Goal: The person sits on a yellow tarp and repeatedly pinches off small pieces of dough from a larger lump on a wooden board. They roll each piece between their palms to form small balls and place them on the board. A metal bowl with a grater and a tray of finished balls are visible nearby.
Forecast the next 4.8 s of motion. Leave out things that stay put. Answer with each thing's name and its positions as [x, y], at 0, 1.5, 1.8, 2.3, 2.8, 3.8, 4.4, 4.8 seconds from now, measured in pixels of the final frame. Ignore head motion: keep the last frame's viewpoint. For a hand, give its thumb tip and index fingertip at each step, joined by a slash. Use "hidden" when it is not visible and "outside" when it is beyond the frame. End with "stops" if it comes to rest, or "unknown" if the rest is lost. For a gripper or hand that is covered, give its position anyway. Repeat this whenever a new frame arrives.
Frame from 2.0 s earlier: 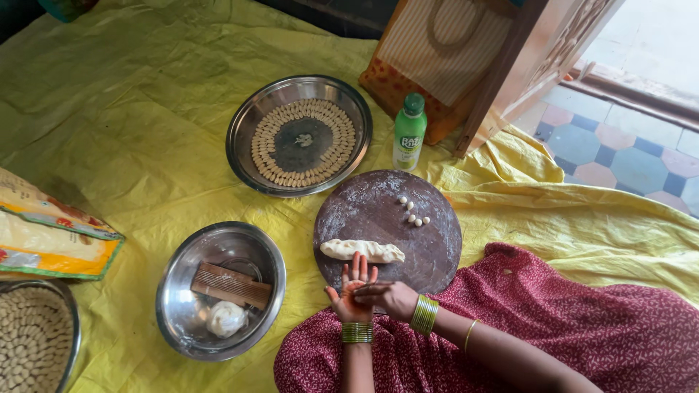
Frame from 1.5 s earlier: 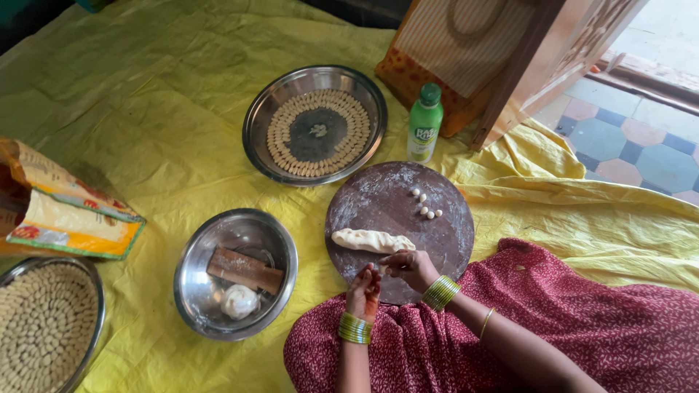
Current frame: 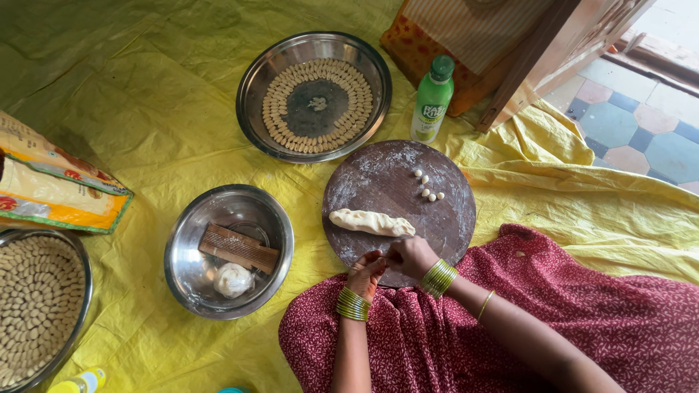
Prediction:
small dough ball: [382, 259] hidden hidden hidden hidden hidden [443, 189] [444, 177]
left hand: [381, 260]/[378, 254] [386, 212]/[393, 188] [504, 216]/[479, 180] [482, 223]/[468, 193] [477, 194]/[459, 167] [411, 218]/[393, 201] [400, 219]/[384, 200] [401, 223]/[376, 198]
right hand: [388, 258]/[394, 258] [435, 250]/[402, 209] [497, 157]/[455, 147] [482, 174]/[443, 171] [474, 168]/[437, 172] [458, 172]/[455, 167] [431, 195]/[431, 189] [404, 231]/[408, 218]

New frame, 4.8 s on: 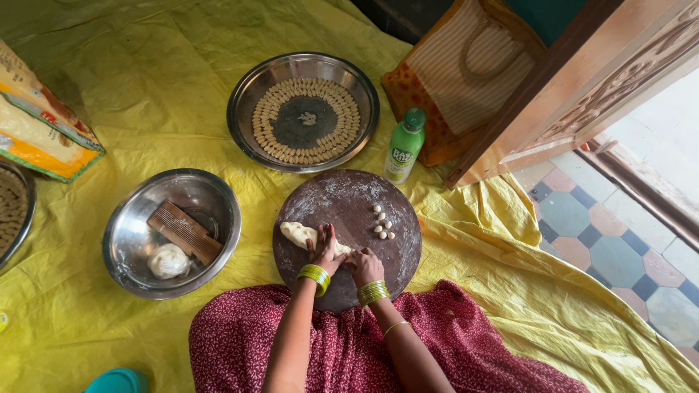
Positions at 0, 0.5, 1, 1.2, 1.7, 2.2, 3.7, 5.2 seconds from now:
left hand: [346, 255]/[330, 224] [349, 257]/[333, 224] [346, 242]/[332, 220] [343, 230]/[349, 216] [399, 257]/[387, 230] [388, 243]/[378, 218] [414, 248]/[407, 220] [348, 252]/[332, 226]
right hand: [345, 263]/[353, 252] [358, 274]/[360, 275] [374, 241]/[365, 236] [354, 250]/[350, 239] [406, 232]/[377, 223] [410, 234]/[373, 226] [394, 239]/[351, 231] [374, 239]/[366, 233]

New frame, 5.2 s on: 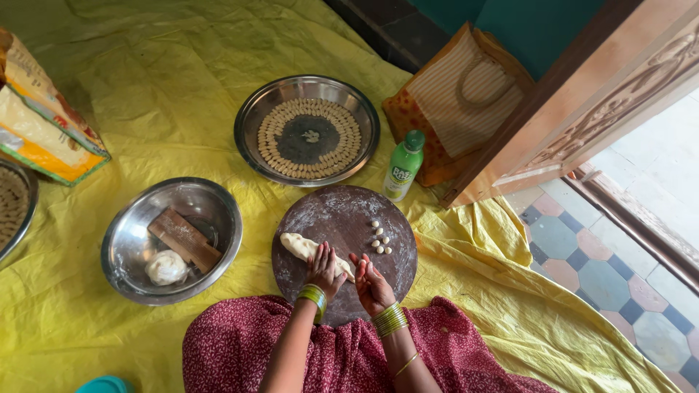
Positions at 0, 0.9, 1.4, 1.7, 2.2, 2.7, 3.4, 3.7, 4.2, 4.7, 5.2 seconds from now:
small dough ball: hidden hidden hidden hidden [361, 271] [369, 250] hidden hidden hidden hidden hidden
left hand: [344, 273]/[330, 247] [340, 281]/[342, 252] [335, 264]/[340, 258] [333, 271]/[339, 262] [343, 277]/[340, 262] [351, 264]/[342, 240] [379, 236]/[364, 220] [415, 267]/[410, 225] [411, 274]/[413, 232] [410, 275]/[415, 237] [411, 278]/[415, 243]
right hand: [371, 261]/[363, 255] [399, 249]/[401, 230] [344, 283]/[347, 259] [349, 273]/[350, 267] [360, 271]/[359, 270] [371, 254]/[372, 251] [388, 245]/[374, 225] [417, 247]/[381, 220] [428, 252]/[385, 228] [413, 255]/[370, 239] [392, 260]/[352, 246]

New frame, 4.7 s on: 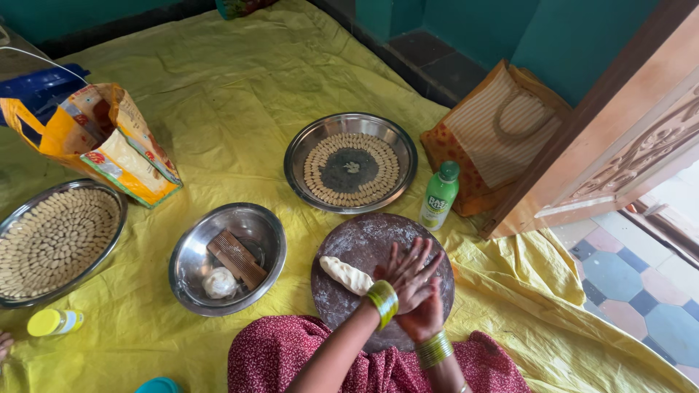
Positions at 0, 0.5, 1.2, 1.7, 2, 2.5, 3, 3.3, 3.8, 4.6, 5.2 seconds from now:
small dough ball: hidden hidden [396, 287] [433, 277] [443, 276] [434, 268] stops
left hand: [440, 295]/[445, 257] [441, 298]/[446, 263] [395, 254]/[388, 228] [389, 299]/[376, 274] [377, 303]/[379, 273] [374, 301]/[379, 282] [376, 298]/[376, 288] [378, 295]/[378, 287] [377, 268]/[377, 253] [359, 259]/[371, 263] [364, 273]/[369, 270]
right hand: [443, 275]/[401, 258] [423, 280]/[384, 265] [420, 274]/[396, 262] [429, 282]/[429, 269] [440, 283]/[446, 271] [416, 293]/[416, 282] [385, 296]/[386, 292] [410, 288]/[409, 285] [397, 290]/[391, 276] [423, 273]/[422, 265] [387, 291]/[390, 290]

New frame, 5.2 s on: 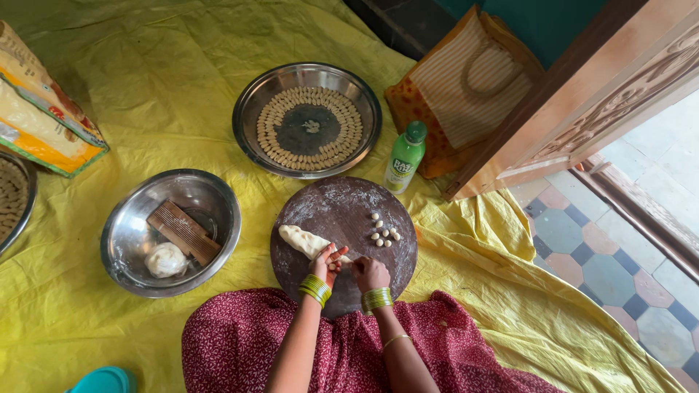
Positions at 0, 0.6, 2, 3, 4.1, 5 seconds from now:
left hand: [328, 247]/[333, 243] [331, 253]/[343, 250] [304, 255]/[284, 231] [295, 281]/[301, 272] [364, 308]/[362, 305] [369, 337]/[376, 317]
right hand: [352, 265]/[355, 263] [351, 268]/[352, 262] [342, 278]/[339, 266] [314, 233]/[314, 224] outside [502, 340]/[506, 327]

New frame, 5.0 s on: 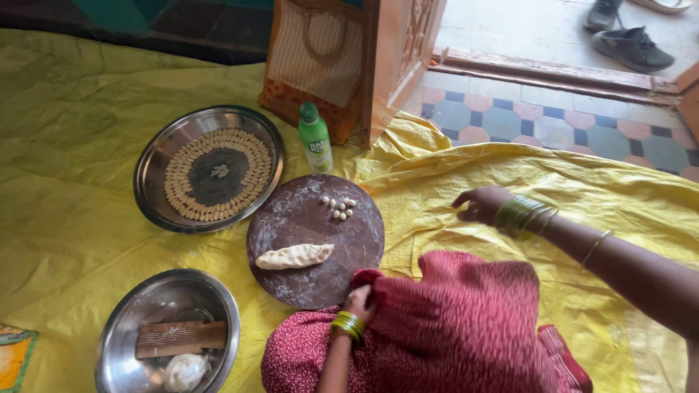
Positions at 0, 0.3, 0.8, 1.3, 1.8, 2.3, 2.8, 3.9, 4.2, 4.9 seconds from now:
long dough lump: [295, 257] [295, 257] [295, 257] [295, 257] [295, 257] [295, 257] [295, 257] [295, 257] [295, 257] [285, 271]
small dough ball: hidden hidden hidden hidden hidden hidden hidden [304, 263] [309, 264] [322, 227]
left hand: [377, 297]/[372, 279] [381, 304]/[382, 285] [369, 274]/[372, 271] [400, 325]/[407, 298] [387, 332]/[394, 318] [267, 272]/[290, 239] [306, 286]/[324, 268] [274, 267]/[297, 243] [278, 269]/[301, 242] [321, 280]/[316, 259]
right hand: [459, 218]/[455, 208] [388, 240]/[384, 232] [439, 293]/[451, 291] [441, 287]/[456, 287] [333, 251]/[342, 253] [309, 260]/[308, 250] [301, 292]/[293, 262] [307, 257]/[300, 255] [310, 263]/[308, 257] [323, 264]/[329, 260]

